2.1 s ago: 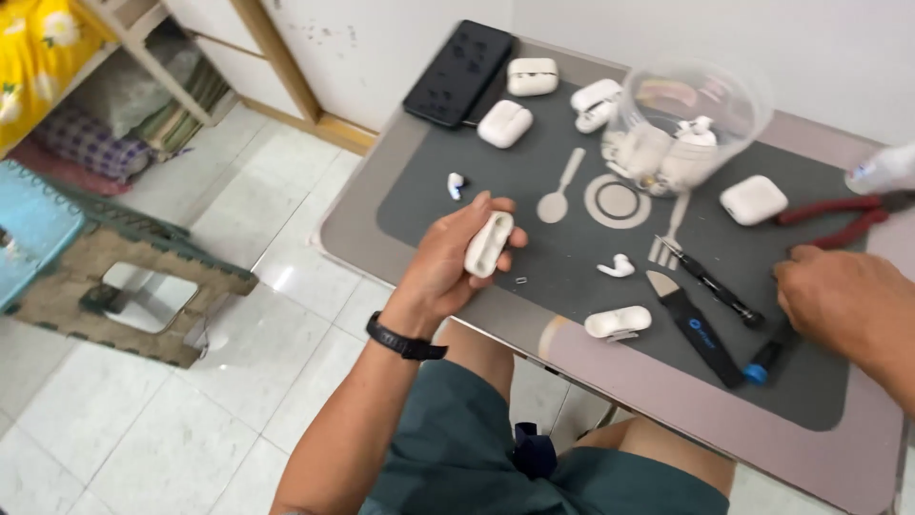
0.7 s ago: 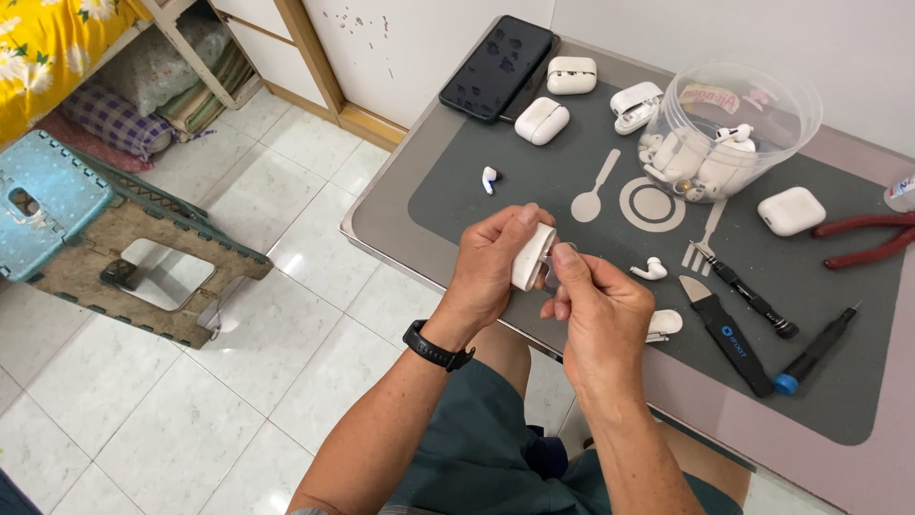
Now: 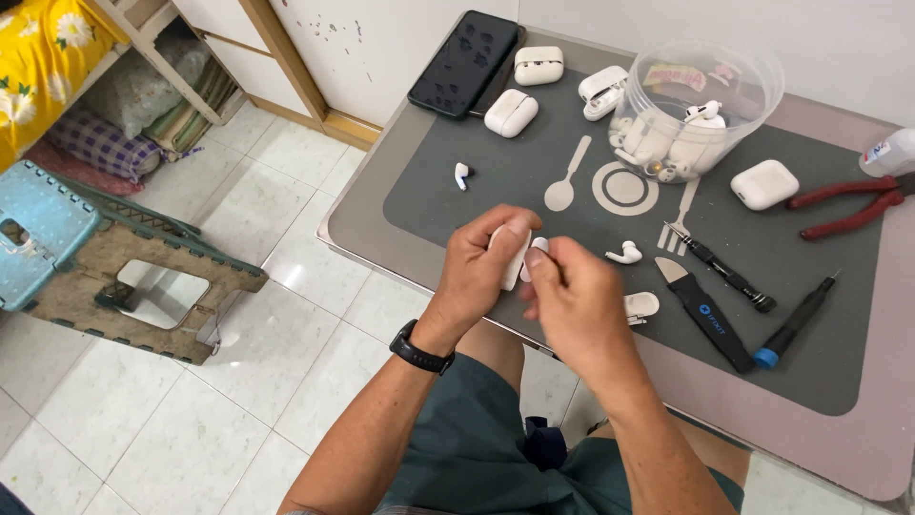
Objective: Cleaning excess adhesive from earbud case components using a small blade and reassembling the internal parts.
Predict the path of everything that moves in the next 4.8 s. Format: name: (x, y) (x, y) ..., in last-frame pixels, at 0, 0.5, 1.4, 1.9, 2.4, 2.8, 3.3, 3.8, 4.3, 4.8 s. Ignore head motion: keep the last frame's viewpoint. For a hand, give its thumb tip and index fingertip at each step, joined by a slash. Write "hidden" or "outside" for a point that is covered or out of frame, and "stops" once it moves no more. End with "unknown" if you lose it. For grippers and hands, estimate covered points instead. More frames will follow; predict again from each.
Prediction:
white earbud case outer shell: (512, 257) (512, 242) (496, 252) (486, 258) (489, 252) (494, 252) (491, 254) (495, 254) (503, 258) (504, 251)
small flat metal pry blade: (536, 253) (519, 244) (509, 224) (507, 282) (509, 273) (517, 256) (518, 256) (522, 258) (527, 257) (536, 255)
left hand: (532, 224)/(551, 228) (506, 215)/(513, 228) (500, 195)/(488, 221) (476, 241)/(495, 235) (486, 216)/(507, 216) (505, 215)/(514, 220) (496, 211)/(508, 231) (516, 214)/(528, 239) (520, 219)/(530, 244) (518, 213)/(534, 234)
right hand: (533, 255)/(524, 273) (513, 254)/(518, 265) (510, 234)/(511, 246) (527, 269)/(509, 258) (508, 284)/(506, 248) (519, 261)/(509, 280) (524, 250)/(501, 278) (525, 251)/(512, 275) (527, 253)/(514, 271) (545, 252)/(520, 271)

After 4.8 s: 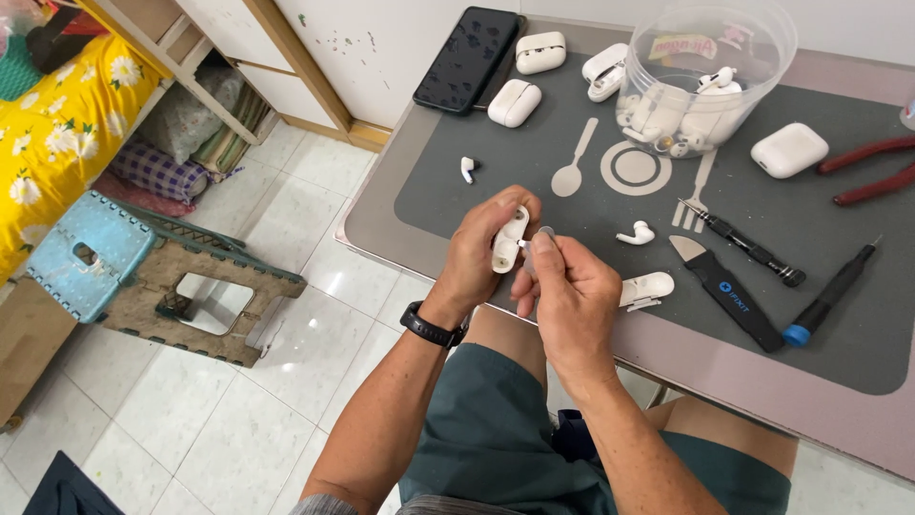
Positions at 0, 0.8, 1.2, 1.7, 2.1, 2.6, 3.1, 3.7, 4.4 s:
white earbud case outer shell: (506, 240) (515, 244) (520, 259) (510, 243) (511, 239) (509, 241) (508, 235) (502, 231) (485, 213)
small flat metal pry blade: (536, 242) (550, 245) (542, 242) (535, 246) (539, 240) (533, 230) (538, 233) (530, 234) (513, 197)
left hand: (517, 201)/(536, 221) (526, 202)/(546, 211) (532, 211)/(545, 223) (521, 203)/(541, 215) (515, 201)/(533, 214) (519, 203)/(532, 216) (519, 200)/(539, 212) (512, 192)/(533, 206) (494, 170)/(504, 180)
right hand: (544, 237)/(521, 258) (556, 242)/(535, 266) (544, 247)/(538, 267) (540, 234)/(528, 273) (548, 235)/(526, 274) (540, 233)/(525, 259) (545, 227)/(526, 248) (538, 227)/(518, 250) (511, 199)/(506, 203)

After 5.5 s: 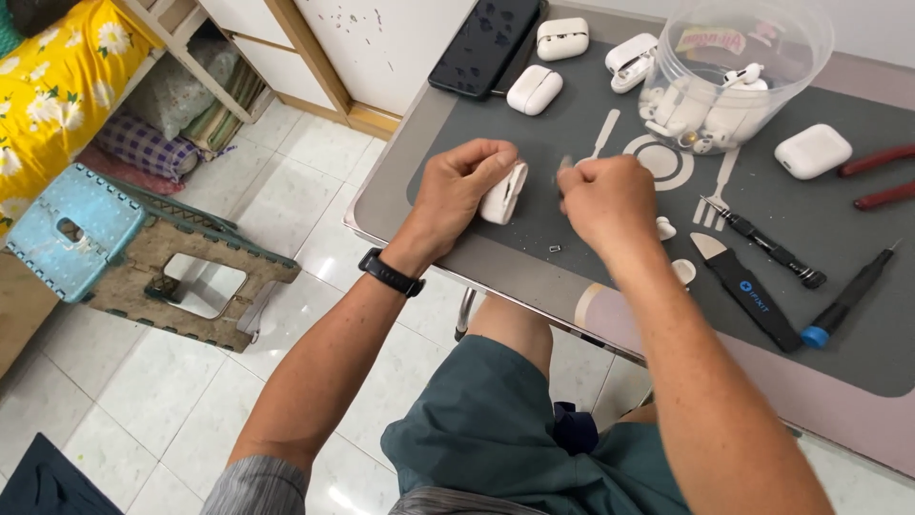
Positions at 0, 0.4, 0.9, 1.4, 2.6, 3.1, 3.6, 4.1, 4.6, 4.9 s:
white earbud case outer shell: (499, 193) (500, 197) (502, 203) (497, 240) (451, 183) (456, 197) (456, 200) (470, 217) (484, 212) (489, 206)
white earbud case insert with circuit board: (513, 193) (510, 195) (515, 206) (506, 238) (458, 182) (467, 197) (465, 200) (481, 215) (493, 211) (497, 205)
small flat metal pry blade: (565, 169) (569, 176) (575, 186) (575, 186) (575, 170) (569, 194) (557, 190) (490, 216) (507, 226) (505, 221)
left hand: (511, 154)/(515, 153) (504, 147)/(515, 136) (509, 157)/(512, 143) (530, 180)/(523, 206) (442, 145)/(484, 152) (443, 149)/(493, 165) (441, 152)/(490, 166) (458, 154)/(505, 174) (487, 153)/(520, 186) (497, 152)/(528, 185)
right hand: (569, 176)/(562, 197) (508, 180)/(510, 188) (522, 189)/(511, 200) (514, 213)/(508, 222) (572, 172)/(606, 156) (573, 184)/(567, 183) (563, 202)/(561, 198) (507, 206)/(491, 225) (522, 220)/(506, 235) (518, 213)/(505, 231)

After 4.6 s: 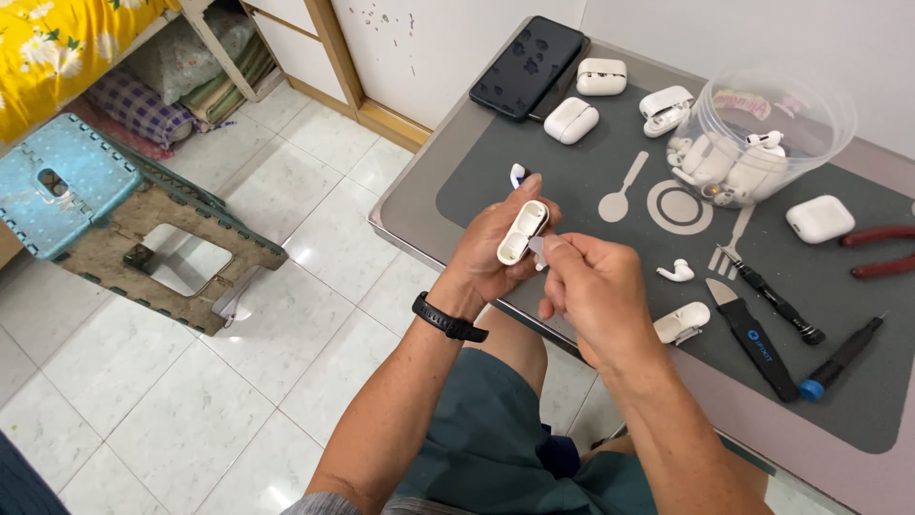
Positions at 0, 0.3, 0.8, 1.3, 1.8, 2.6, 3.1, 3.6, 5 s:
white earbud case outer shell: (520, 233) (527, 227) (524, 228) (529, 237) (546, 204) (488, 195) (482, 204) stops
white earbud case insert with circuit board: (523, 232) (529, 227) (525, 226) (532, 239) (542, 230) (557, 216) (563, 212) (584, 316) (679, 316)
small flat metal pry blade: (539, 249) (542, 245) (543, 247) (545, 263) (581, 210) (589, 222) (595, 230) stops
left hand: (531, 176)/(556, 212) (541, 177)/(565, 213) (537, 171)/(563, 204) (552, 183)/(564, 212) (563, 161)/(555, 178) (497, 183)/(503, 162) (558, 234)/(563, 192) (572, 293)/(589, 294) (512, 170)/(508, 177)
right hand: (556, 246)/(538, 258) (558, 239)/(540, 254) (559, 241)/(538, 261) (554, 252)/(541, 286) (584, 218)/(573, 221) (591, 215)/(591, 179) (576, 398)/(561, 378) (606, 335)/(618, 283) (689, 342)/(699, 309)

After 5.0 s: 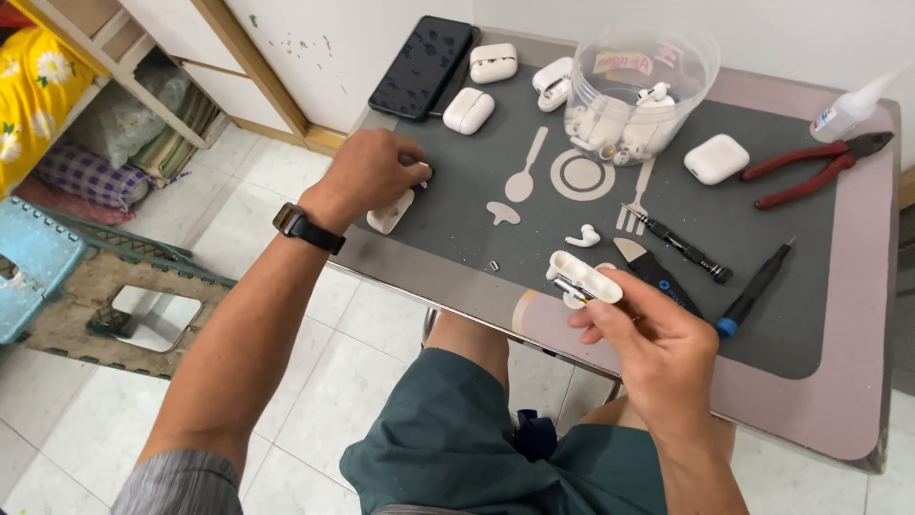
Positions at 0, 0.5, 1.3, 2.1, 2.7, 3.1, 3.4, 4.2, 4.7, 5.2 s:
white earbud case insert with circuit board: (585, 280) (577, 298) (588, 303) (593, 302) (592, 303) (591, 302) (595, 306) (582, 500) outside outside
white earbud with blue light: (423, 173) (534, 256) (566, 288) (580, 285) (605, 290) (620, 289) (624, 288) outside outside outside
left hand: (420, 169)/(419, 176) (537, 275)/(547, 259) (549, 322)/(587, 261) (576, 317)/(601, 270) (611, 314)/(621, 264) (613, 328)/(616, 247) (604, 337)/(611, 267) outside/(588, 465) outside outside
right hand: (595, 305)/(603, 271) (590, 321)/(593, 287) (603, 320)/(596, 288) (622, 307)/(603, 274) (635, 305)/(598, 281) (623, 310)/(615, 275) (627, 310)/(610, 278) outside outside outside

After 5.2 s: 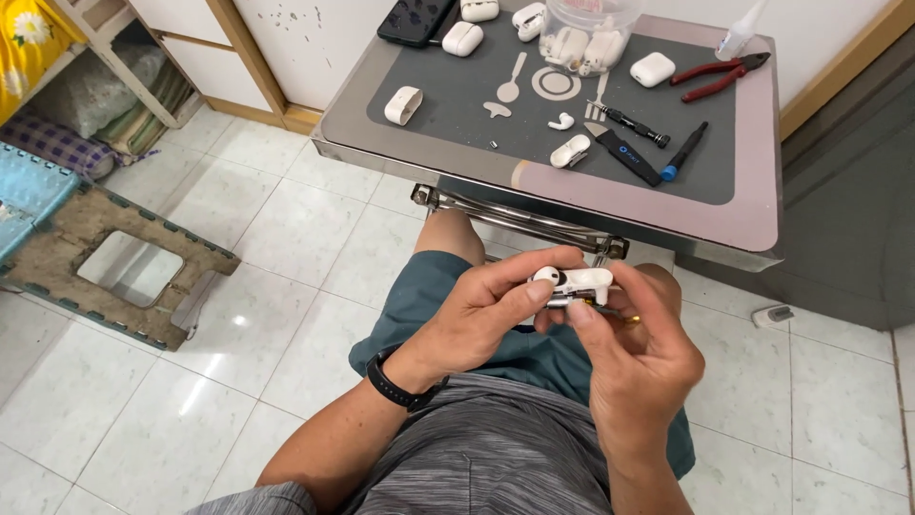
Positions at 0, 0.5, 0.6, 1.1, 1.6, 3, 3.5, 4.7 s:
white earbud case insert with circuit board: (578, 288) (573, 290) (572, 288) (568, 289) (580, 284) (572, 292) (571, 290) (663, 233)
white earbud with blue light: (546, 278) (551, 268) (549, 266) (547, 268) (556, 270) (550, 268) (550, 263) (651, 215)
left hand: (543, 287)/(577, 257) (547, 270)/(577, 253) (545, 269)/(574, 251) (546, 272)/(572, 254) (543, 282)/(574, 247) (554, 317)/(561, 251) (551, 306)/(564, 247) (381, 113)/(381, 99)
right hand: (574, 307)/(609, 267) (590, 294)/(604, 265) (583, 295)/(598, 264) (578, 289)/(590, 262) (590, 301)/(607, 265) (582, 317)/(604, 262) (582, 318)/(604, 267) (685, 219)/(647, 231)

